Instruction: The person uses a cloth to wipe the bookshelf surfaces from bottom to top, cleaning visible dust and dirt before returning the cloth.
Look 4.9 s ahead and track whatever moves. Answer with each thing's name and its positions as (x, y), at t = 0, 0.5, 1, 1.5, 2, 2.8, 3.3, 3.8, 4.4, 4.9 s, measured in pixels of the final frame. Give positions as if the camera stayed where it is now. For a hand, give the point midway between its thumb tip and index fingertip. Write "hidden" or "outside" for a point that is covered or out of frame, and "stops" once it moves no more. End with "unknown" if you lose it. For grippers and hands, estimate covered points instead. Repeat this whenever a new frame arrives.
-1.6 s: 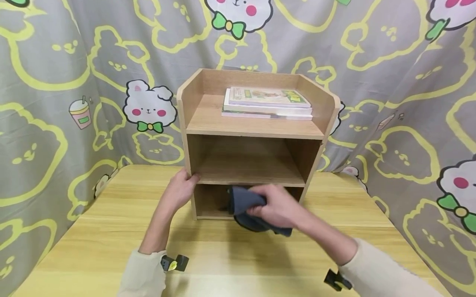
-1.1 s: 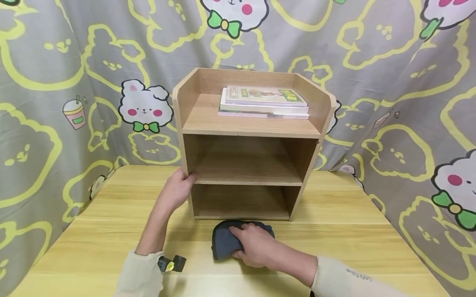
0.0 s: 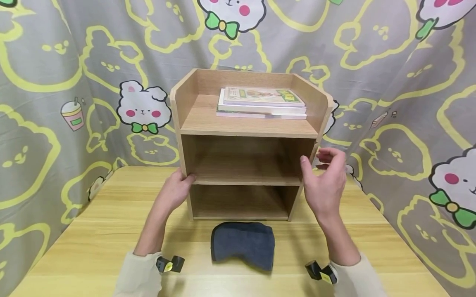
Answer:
dark blue-gray cloth: (243, 243) (243, 243) (243, 243) (243, 243) (247, 243) (204, 177) (158, 174) (178, 206) (178, 209) (176, 194)
left hand: (194, 171) (194, 171) (191, 186) (229, 209) (258, 251) (202, 177) (157, 164) (175, 191) (182, 197) (179, 178)
right hand: (313, 154) (299, 165) (296, 171) stops

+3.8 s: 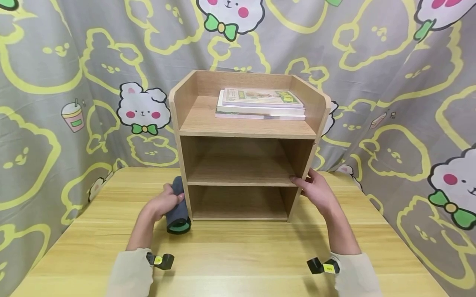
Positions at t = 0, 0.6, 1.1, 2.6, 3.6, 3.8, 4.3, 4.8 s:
dark blue-gray cloth: (178, 207) (178, 210) (175, 194) (155, 157) (180, 206) (180, 205) (172, 162) (156, 111)
left hand: (174, 191) (182, 197) (178, 178) (153, 144) (183, 195) (184, 192) (177, 146) (160, 93)

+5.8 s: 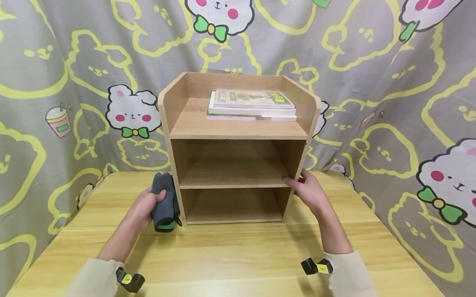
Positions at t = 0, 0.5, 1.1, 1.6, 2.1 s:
dark blue-gray cloth: (165, 202) (172, 212) (161, 174) (146, 119) (131, 124)
left hand: (166, 190) (176, 202) (166, 161) (151, 103) (132, 109)

